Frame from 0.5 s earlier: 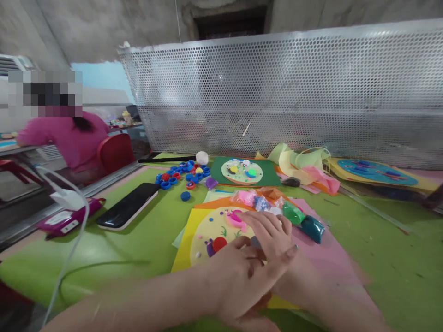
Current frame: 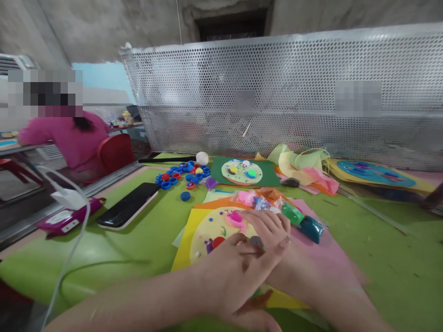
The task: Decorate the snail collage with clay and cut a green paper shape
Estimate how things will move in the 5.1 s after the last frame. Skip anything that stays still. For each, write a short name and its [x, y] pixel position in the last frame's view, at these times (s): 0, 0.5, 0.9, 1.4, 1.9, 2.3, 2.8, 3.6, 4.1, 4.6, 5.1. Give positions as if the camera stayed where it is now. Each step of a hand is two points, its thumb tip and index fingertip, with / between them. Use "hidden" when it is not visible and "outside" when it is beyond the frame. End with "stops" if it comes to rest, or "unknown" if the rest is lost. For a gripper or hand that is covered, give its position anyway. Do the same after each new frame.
tiny piece of green clay: hidden hidden hidden hidden hidden [255, 252] [252, 246] [253, 239] stops
left hand: outside/[285, 237] [285, 311]/[281, 229] [266, 289]/[276, 227] [256, 260]/[246, 204] [259, 251]/[240, 201] [256, 250]/[239, 200] [255, 242]/[240, 205] [258, 237]/[245, 214] [259, 245]/[248, 213] [253, 230]/[246, 214] [255, 237]/[244, 211]
right hand: [254, 251]/[240, 216] [257, 252]/[243, 217] [261, 251]/[244, 216] [264, 247]/[252, 213] [261, 248]/[251, 213] [258, 251]/[251, 221] [255, 248]/[250, 236] [260, 239]/[253, 239] stops

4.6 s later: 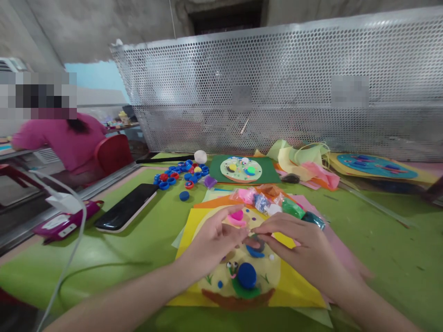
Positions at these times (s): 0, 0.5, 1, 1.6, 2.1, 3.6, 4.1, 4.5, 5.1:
tiny piece of green clay: [251, 233] [252, 236] hidden hidden hidden [233, 251] [258, 227] [260, 227] [263, 231]
left hand: [253, 229]/[246, 212] [255, 236]/[244, 210] [232, 206]/[223, 183] [215, 222]/[215, 212] [210, 228]/[212, 221] [234, 256]/[234, 237] [210, 226]/[217, 215] [206, 228]/[212, 225] [203, 225]/[209, 225]
right hand: [264, 234]/[256, 236] [262, 236]/[254, 238] [269, 229]/[256, 219] [262, 229]/[252, 224] [259, 234]/[252, 231] [240, 247]/[233, 251] [264, 227]/[260, 228] [265, 224]/[263, 230] [267, 225]/[265, 234]

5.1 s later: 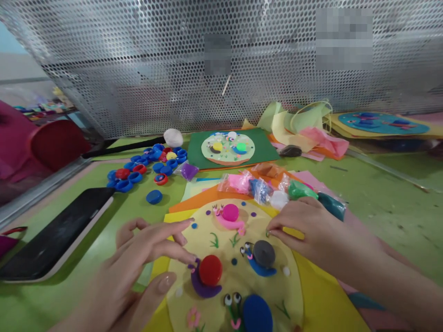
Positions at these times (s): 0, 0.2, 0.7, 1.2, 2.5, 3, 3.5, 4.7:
left hand: [170, 270]/[187, 253] [170, 274]/[186, 233] [170, 271]/[187, 231] [175, 273]/[188, 238] [176, 272]/[187, 239] [181, 277]/[186, 240] [180, 273]/[188, 236] [176, 230]/[187, 219]
right hand: [274, 225]/[271, 237] [273, 224]/[272, 237] [275, 225]/[271, 238] [276, 226]/[269, 235] [288, 236]/[253, 223] unknown

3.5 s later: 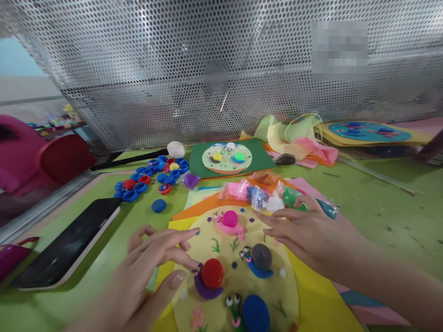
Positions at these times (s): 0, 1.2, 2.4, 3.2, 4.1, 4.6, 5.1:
bag of bright green clay: [291, 198] [305, 206] [289, 222] [277, 240] [286, 221] [286, 228] [284, 231]
left hand: [186, 271]/[192, 239] [182, 234]/[191, 225] [235, 223]/[242, 218] [250, 221]/[205, 164] [230, 198]/[191, 158] [243, 213]/[221, 170] [247, 219]/[230, 181]
right hand: [286, 229]/[256, 219] [289, 197]/[276, 189] [282, 228]/[268, 202] [276, 242]/[260, 220] [283, 224]/[269, 204] [283, 230]/[269, 207] [280, 231]/[265, 209]

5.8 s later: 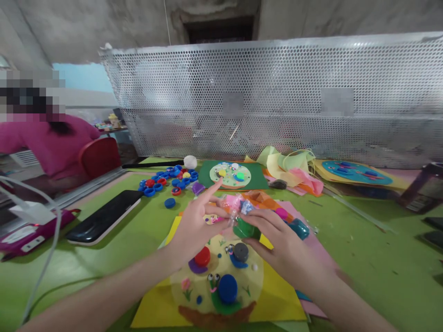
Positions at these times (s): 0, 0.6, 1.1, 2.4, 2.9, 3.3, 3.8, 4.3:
bag of bright green clay: [246, 229] [245, 226] [260, 211] [245, 231] [248, 224] [249, 224] [241, 234] [243, 232]
left hand: [233, 218]/[220, 179] [229, 209]/[215, 177] [230, 211]/[218, 180] [235, 231]/[232, 188] [233, 221]/[222, 176] [233, 228]/[232, 187] [233, 221]/[211, 175] [231, 218]/[209, 175]
right hand: [249, 238]/[240, 220] [249, 232]/[243, 216] [260, 215]/[256, 202] [250, 237]/[239, 224] [250, 232]/[244, 217] [249, 229]/[247, 217] [247, 240]/[239, 225] [246, 241]/[239, 226]

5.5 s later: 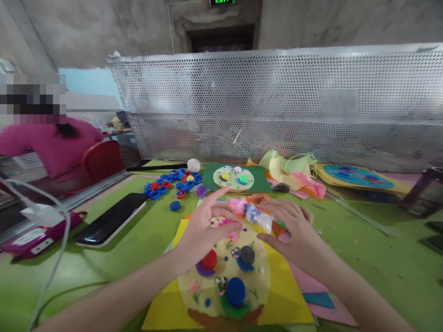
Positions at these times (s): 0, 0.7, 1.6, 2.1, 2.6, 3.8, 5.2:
bag of bright green clay: [280, 222] [296, 223] stops
left hand: [243, 221]/[228, 184] [263, 289]/[274, 226] [265, 299]/[296, 256] [262, 295]/[297, 256] [256, 285]/[281, 233] [262, 265]/[257, 209] [265, 265]/[240, 208]
right hand: [260, 231]/[258, 209] [258, 253]/[247, 232] [252, 260]/[242, 242] [256, 258]/[241, 239] [257, 261]/[244, 234] [261, 254]/[250, 228] [263, 252]/[255, 256]

